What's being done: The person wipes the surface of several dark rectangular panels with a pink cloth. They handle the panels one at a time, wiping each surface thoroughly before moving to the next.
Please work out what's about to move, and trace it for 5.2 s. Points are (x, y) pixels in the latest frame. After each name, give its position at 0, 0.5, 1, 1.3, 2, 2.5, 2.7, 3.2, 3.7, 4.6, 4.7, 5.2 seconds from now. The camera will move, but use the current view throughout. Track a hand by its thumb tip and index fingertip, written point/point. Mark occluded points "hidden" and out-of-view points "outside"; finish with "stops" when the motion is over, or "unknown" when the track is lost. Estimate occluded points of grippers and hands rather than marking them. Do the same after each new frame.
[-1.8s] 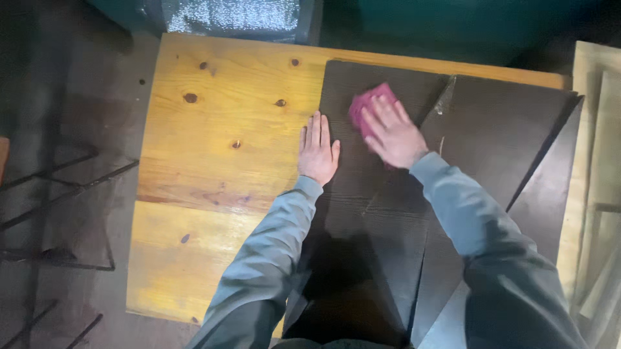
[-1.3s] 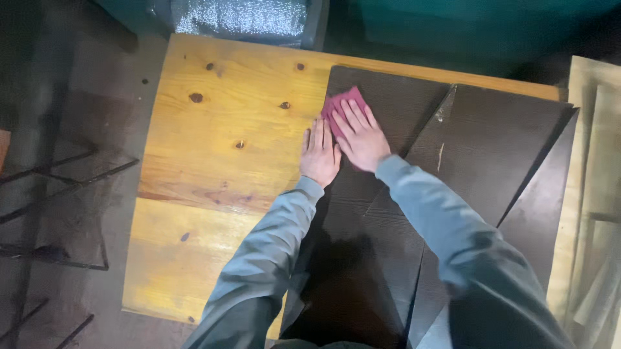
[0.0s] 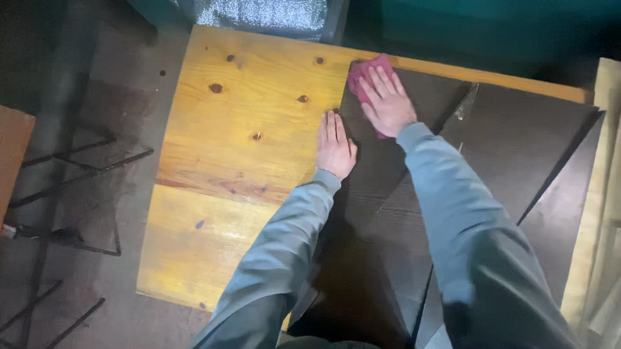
pink cloth: (372, 80) (365, 146) (398, 116) (359, 169) (349, 154) (380, 156) (371, 143) (342, 207) (345, 184) (319, 222) (317, 237) (323, 225)
left hand: (349, 141)/(338, 114) (345, 148)/(340, 115) (342, 177)/(331, 153) (337, 190)/(322, 167) (337, 187)/(323, 163) (334, 186)/(321, 162) (334, 183)/(322, 161) (326, 223)/(313, 200) (321, 237)/(309, 214) (315, 250)/(307, 229) (312, 255)/(304, 237) (299, 278)/(299, 259)
right hand: (361, 104)/(359, 78) (355, 175)/(351, 151) (386, 138)/(385, 111) (357, 194)/(345, 171) (347, 181)/(336, 156) (376, 183)/(365, 159) (363, 169)/(357, 143) (343, 234)/(330, 211) (338, 210)/(331, 184) (317, 246)/(307, 223) (316, 261)/(304, 239) (321, 249)/(311, 227)

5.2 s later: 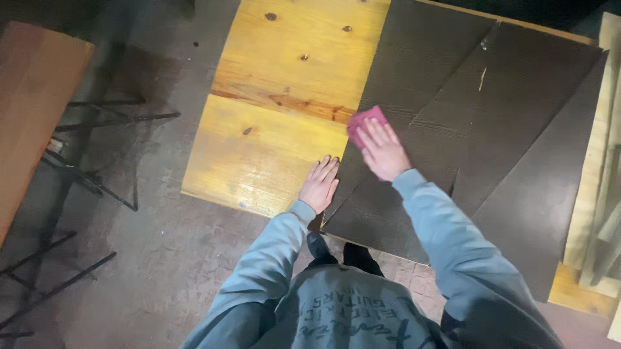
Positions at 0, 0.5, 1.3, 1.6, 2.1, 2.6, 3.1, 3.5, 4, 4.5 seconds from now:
pink cloth: (367, 127) (358, 169) (339, 213) (388, 163) (475, 73) (482, 47) (490, 19) (463, 66) (478, 46) (471, 93)
left hand: (338, 180)/(340, 163) (326, 207)/(331, 192) (324, 183)/(333, 172) (359, 160)/(366, 146) (435, 93)/(437, 72) (441, 67)/(438, 38) (441, 65)/(439, 35) (432, 69)/(438, 38) (429, 65)/(437, 40) (423, 75)/(425, 51)
right hand: (362, 151)/(356, 129) (368, 191)/(353, 173) (353, 230)/(335, 219) (398, 186)/(387, 168) (477, 99)/(472, 76) (462, 71)/(475, 45) (473, 39)/(483, 16) (451, 93)/(454, 67) (459, 62)/(471, 42) (452, 116)/(463, 90)

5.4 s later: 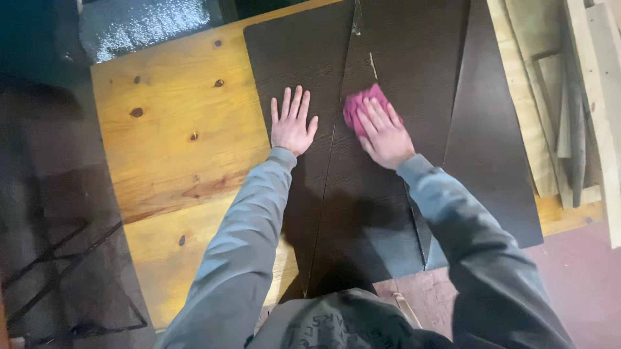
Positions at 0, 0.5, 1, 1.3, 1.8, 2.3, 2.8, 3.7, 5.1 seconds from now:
pink cloth: (367, 110) (340, 153) (364, 140) (337, 167) (371, 169) (334, 207) (376, 212) (380, 243) (372, 206)
left hand: (317, 117)/(308, 91) (315, 119)/(306, 93) (317, 153)/(314, 125) (314, 173)/(316, 144) (318, 190)/(319, 164) (311, 198)/(317, 170) (312, 214)/(313, 188) (312, 213)/(315, 190) (336, 184)/(336, 168)
right hand: (360, 138)/(357, 109) (333, 181)/(328, 154) (349, 163)/(355, 136) (325, 191)/(326, 165) (355, 189)/(362, 163) (318, 228)/(321, 203) (354, 226)/(366, 207) (366, 260)/(371, 241) (378, 229)/(367, 209)

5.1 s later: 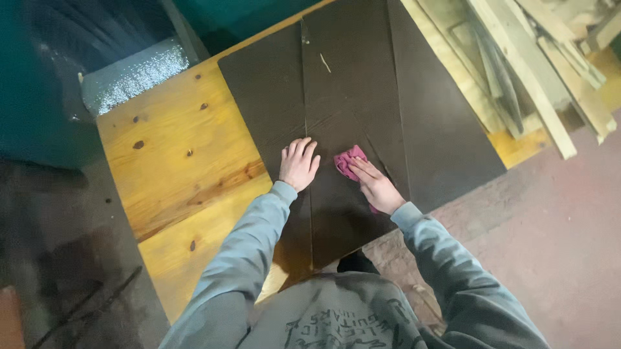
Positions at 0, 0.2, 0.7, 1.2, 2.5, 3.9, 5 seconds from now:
pink cloth: (351, 163) (360, 136) (357, 94) (365, 43) outside (344, 26) (361, 14)
left hand: (318, 157)/(316, 143) (324, 140)/(321, 127) (313, 125)/(308, 109) (328, 84)/(315, 71) (332, 60)/(314, 41) (319, 68)/(309, 48) (319, 74)/(310, 55)
right hand: (362, 182)/(348, 166) (373, 155)/(359, 139) (371, 115)/(354, 97) (379, 59)/(362, 45) (344, 12)/outside (357, 45)/(342, 35) (363, 36)/(353, 16)

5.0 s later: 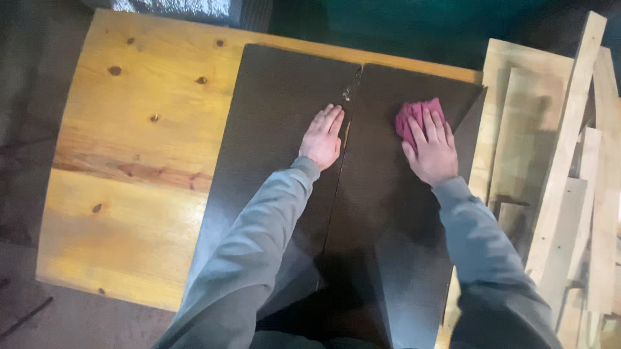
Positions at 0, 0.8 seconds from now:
pink cloth: (419, 120) (405, 161)
left hand: (337, 138)/(342, 113) (325, 173)/(332, 152)
right hand: (404, 143)/(410, 115) (393, 181)/(394, 157)

